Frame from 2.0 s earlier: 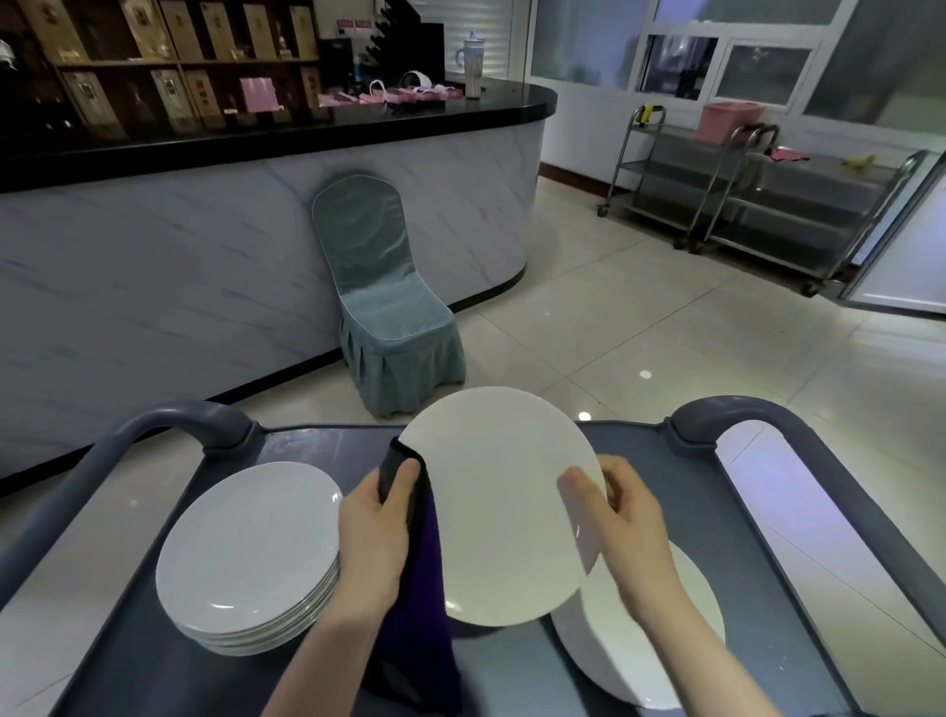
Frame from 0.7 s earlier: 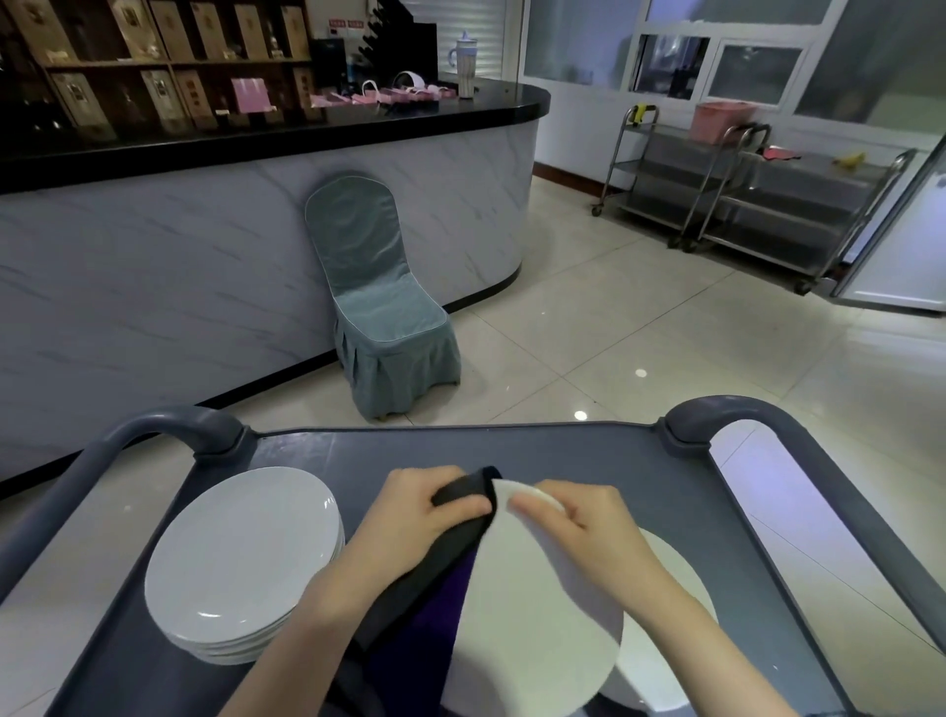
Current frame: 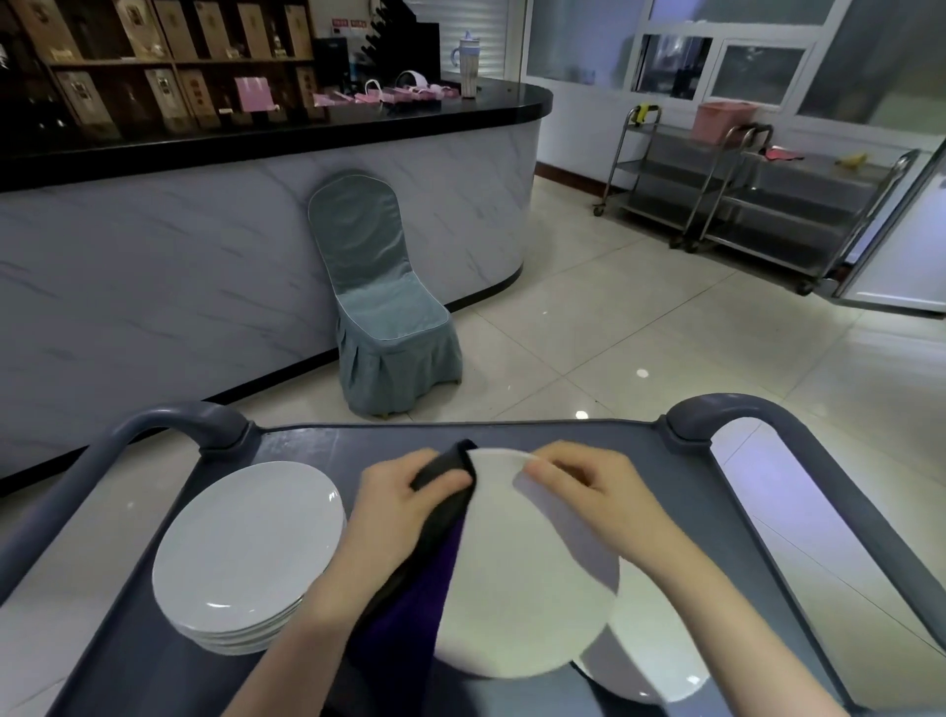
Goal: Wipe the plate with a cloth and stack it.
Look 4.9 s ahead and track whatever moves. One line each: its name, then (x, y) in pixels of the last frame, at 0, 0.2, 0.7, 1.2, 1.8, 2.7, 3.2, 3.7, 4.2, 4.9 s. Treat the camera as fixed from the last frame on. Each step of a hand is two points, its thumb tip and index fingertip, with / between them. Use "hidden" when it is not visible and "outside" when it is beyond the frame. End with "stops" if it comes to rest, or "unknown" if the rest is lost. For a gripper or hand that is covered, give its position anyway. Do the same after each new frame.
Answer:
white round plate: (514, 563) (523, 581) (514, 584) (515, 585) (509, 526) (502, 528) (499, 542) (500, 536) (484, 484) (503, 558)
dark gray and purple cloth: (411, 584) (417, 593) (414, 590) (418, 594) (406, 567) (401, 587) (392, 575) (400, 599) (427, 582) (401, 567)
left hand: (463, 471)/(451, 489) (481, 486)/(469, 505) (479, 489)/(466, 506) (487, 490)/(468, 507) (440, 450)/(435, 470) (415, 458)/(423, 475) (435, 460)/(428, 480) (414, 477)/(422, 499) (398, 475)/(411, 481) (430, 471)/(434, 489)
right hand: (526, 464)/(525, 485) (509, 474)/(516, 502) (507, 475)/(520, 508) (504, 479)/(516, 511) (550, 450)/(547, 456) (546, 439)/(572, 487) (521, 451)/(531, 478) (549, 456)/(574, 502) (566, 444)/(567, 502) (505, 450)/(553, 479)

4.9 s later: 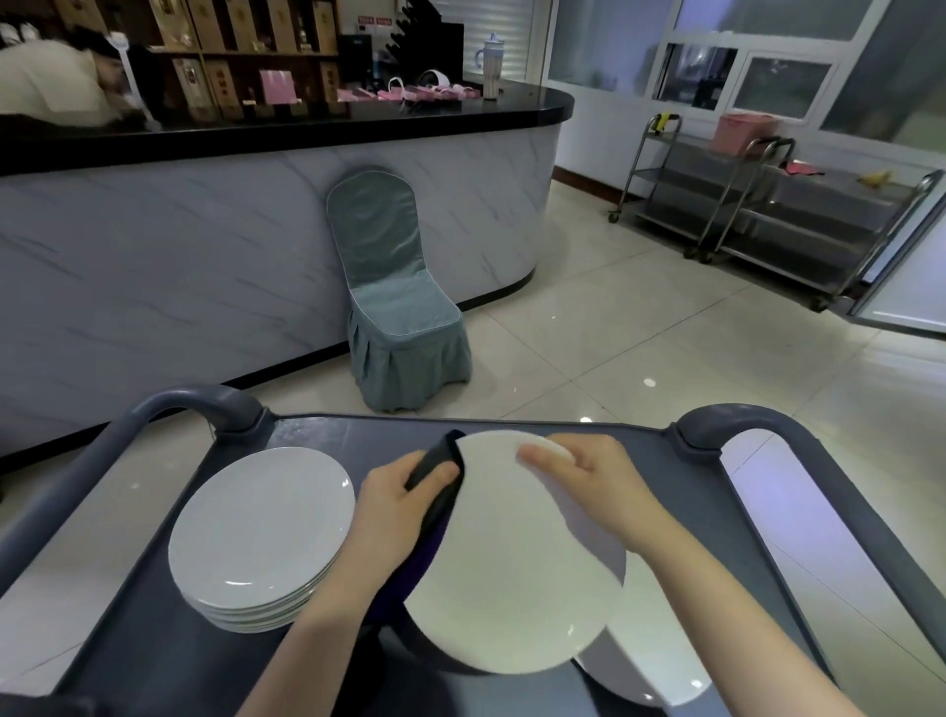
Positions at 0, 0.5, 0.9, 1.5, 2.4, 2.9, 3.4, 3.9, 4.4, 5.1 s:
white round plate: (514, 551) (468, 475) (500, 480) (541, 458) (552, 511) (543, 531) (547, 468) (543, 457) (528, 470) (528, 447)
dark gray and purple cloth: (414, 554) (393, 570) (406, 563) (439, 529) (433, 527) (432, 514) (424, 551) (409, 545) (435, 550) (444, 554)
left hand: (445, 463)/(449, 481) (383, 445)/(398, 458) (412, 430)/(431, 441) (527, 448)/(520, 383) (530, 459)/(540, 394) (520, 453)/(533, 391) (508, 543)/(512, 459) (486, 498)/(464, 433) (543, 498)/(555, 422) (553, 549)/(558, 459)
right hand: (521, 446)/(568, 477) (532, 516)/(554, 444) (519, 537)/(497, 513) (551, 427)/(527, 470) (557, 447)/(522, 462) (590, 442)/(550, 446) (637, 412)/(590, 419) (630, 403)/(586, 411) (582, 451)/(541, 448) (573, 451)/(538, 476)

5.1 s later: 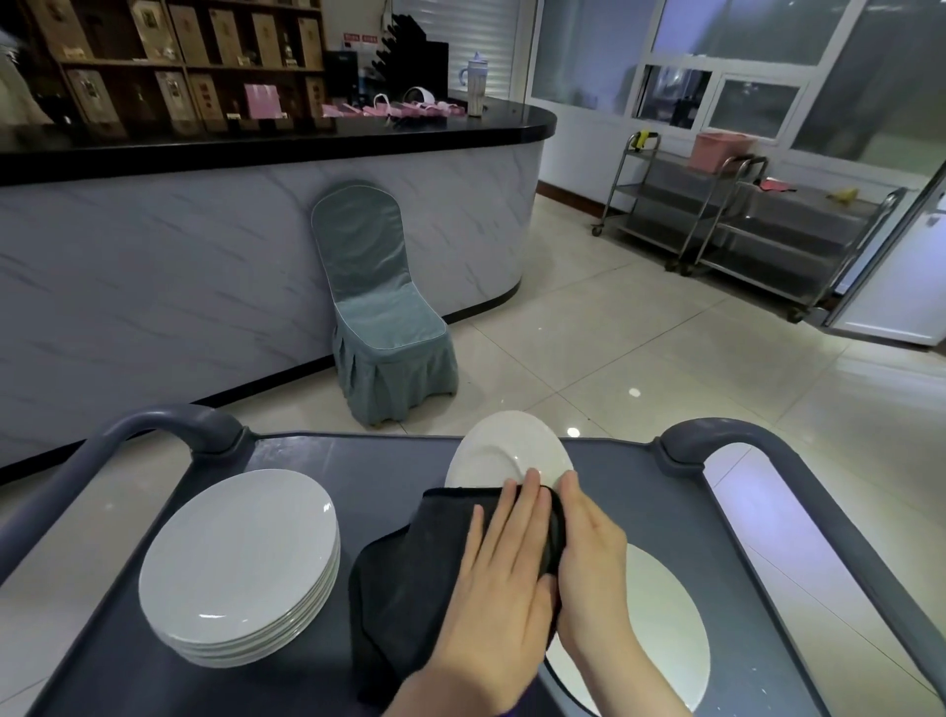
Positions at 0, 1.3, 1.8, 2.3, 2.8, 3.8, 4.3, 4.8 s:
white round plate: (511, 470) (533, 539) (540, 542) (543, 550) (452, 499) (275, 550) (269, 555) (267, 558)
dark gray and purple cloth: (429, 577) (415, 559) (417, 557) (420, 566) (413, 619) stops
left hand: (537, 574)/(541, 481) (503, 505)/(494, 442) (510, 500)/(506, 439) (513, 520)/(505, 461) (393, 475)/(402, 462) (165, 564)/(147, 533) (153, 578)/(142, 537) (160, 575)/(136, 541)
right hand: (557, 473)/(521, 499) (570, 479)/(530, 486) (581, 480)/(541, 485) (576, 495)/(536, 500) (458, 525)/(430, 510) (323, 535)/(312, 502) (317, 536)/(303, 498) (326, 523)/(327, 493)

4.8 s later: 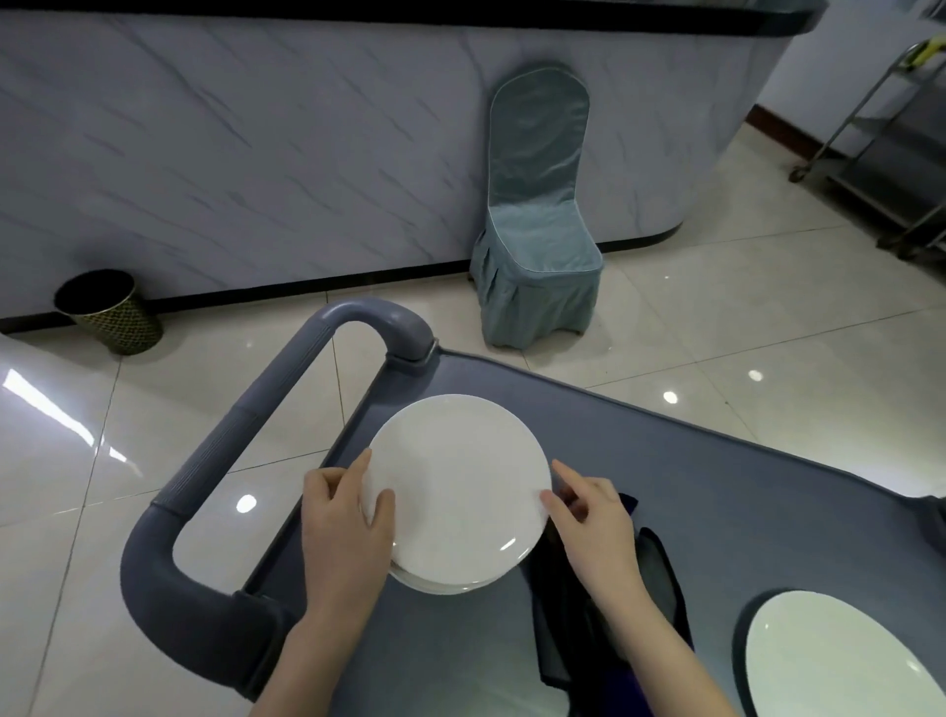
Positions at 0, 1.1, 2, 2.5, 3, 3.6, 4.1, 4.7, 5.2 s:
white round plate: (457, 489) (430, 475) stops
white round plate: (840, 665) (772, 683) (705, 627) (705, 646) (717, 642) (727, 603) (686, 597) (722, 584) (747, 582)
dark gray and purple cloth: (599, 621) (599, 621) (599, 621) (587, 615) (671, 592) (722, 607) (706, 601) (706, 629) (687, 623)
left hand: (385, 492)/(364, 449) (766, 690)/(753, 628) (664, 630)/(684, 602) (606, 531)/(578, 516) (711, 512)/(724, 521) (803, 697)/(787, 609) (825, 696)/(876, 634) outside/(866, 705) outside/(790, 633)
right hand: (544, 490)/(546, 455) outside (852, 657)/(826, 630) (841, 648)/(801, 650) (859, 633)/(821, 639) (892, 627)/(844, 620) (891, 623)/(824, 634) (925, 637)/(857, 637) outside/(911, 651)

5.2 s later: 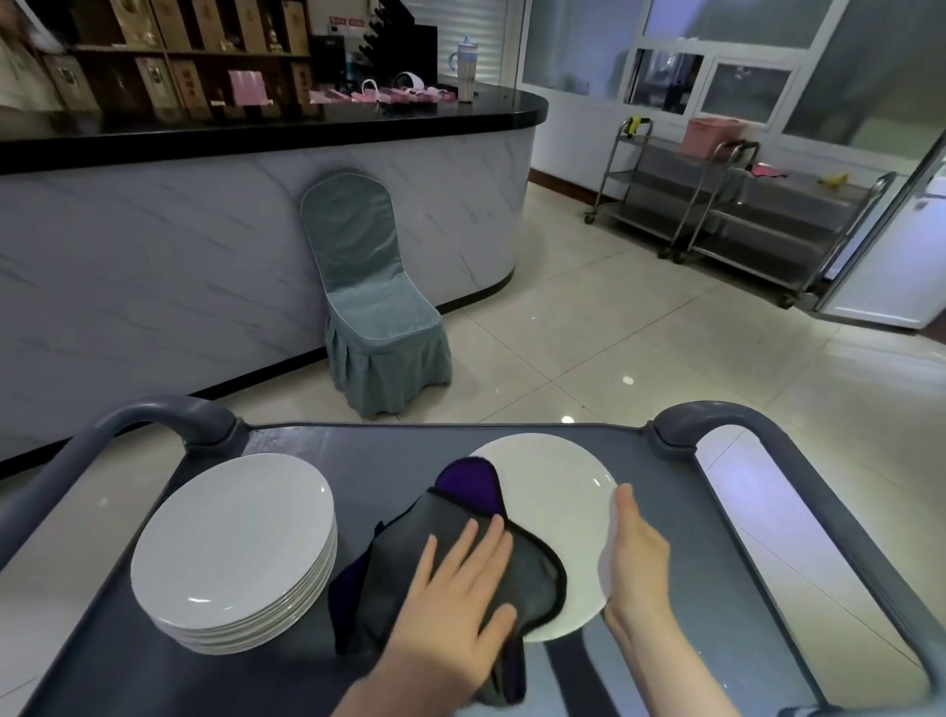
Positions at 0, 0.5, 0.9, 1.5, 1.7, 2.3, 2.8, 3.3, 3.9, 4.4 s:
white round plate: (532, 532) (510, 580) (534, 523) (540, 524) (524, 522) (538, 593) (538, 514) (529, 545) (516, 518) (512, 581)
dark gray and purple cloth: (448, 574) (435, 542) (478, 581) (445, 565) (485, 575) (473, 553) (452, 556) (440, 546) (444, 552) (440, 545)
left hand: (506, 619)/(508, 545) (514, 536)/(519, 467) (542, 662)/(550, 586) (490, 615)/(502, 531) (541, 645)/(550, 558) (510, 496)/(502, 485) (444, 491)/(448, 514) (445, 476)/(441, 503) (431, 471)/(443, 493) (463, 481)/(449, 499)
right hand: (611, 487)/(590, 525) (585, 503)/(556, 543) (608, 488)/(591, 515) (613, 479)/(619, 514) (595, 484)/(610, 528) (545, 497)/(551, 533) (590, 449)/(573, 463) (564, 460)/(564, 495) (578, 454)/(578, 497) (518, 477)/(536, 504)

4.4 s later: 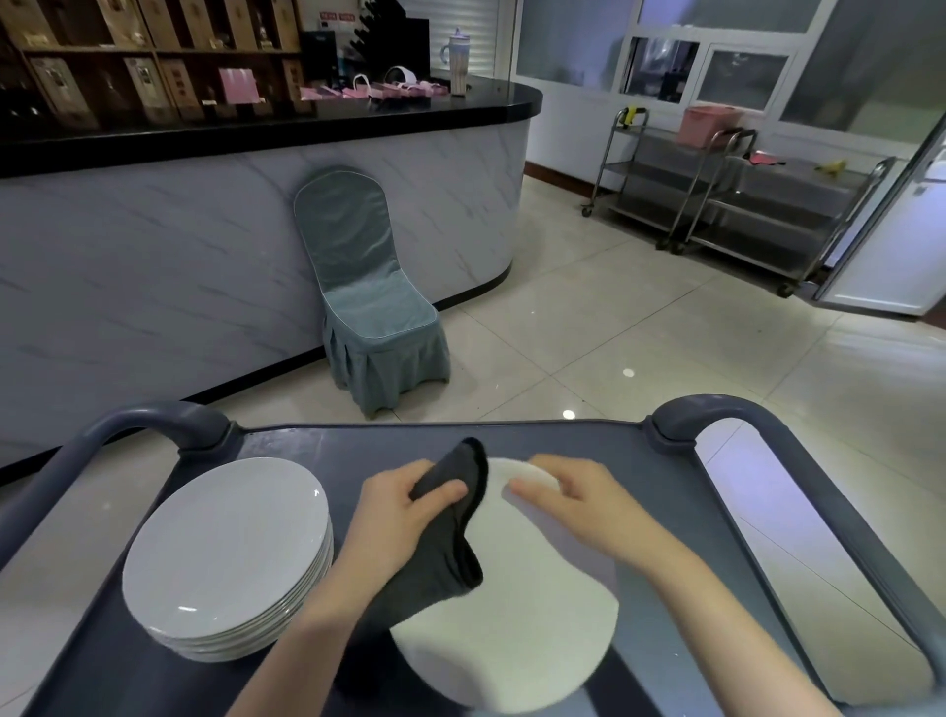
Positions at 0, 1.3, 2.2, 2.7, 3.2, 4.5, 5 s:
white round plate: (507, 585) (513, 589) (510, 569) (506, 603) (504, 617) (502, 582) (481, 518)
dark gray and purple cloth: (433, 550) (426, 563) (433, 538) (435, 555) (434, 566) (418, 553) (432, 590)
left hand: (456, 484)/(443, 503) (451, 493)/(432, 518) (448, 470)/(435, 499) (467, 500)/(443, 522) (472, 517)/(443, 533) (441, 494)/(425, 519) (398, 515)/(410, 527)
right hand: (512, 479)/(531, 506) (531, 480)/(575, 516) (531, 462)/(569, 502) (514, 494)/(566, 522) (511, 506)/(562, 537) (527, 485)/(540, 523) (551, 486)/(533, 519)

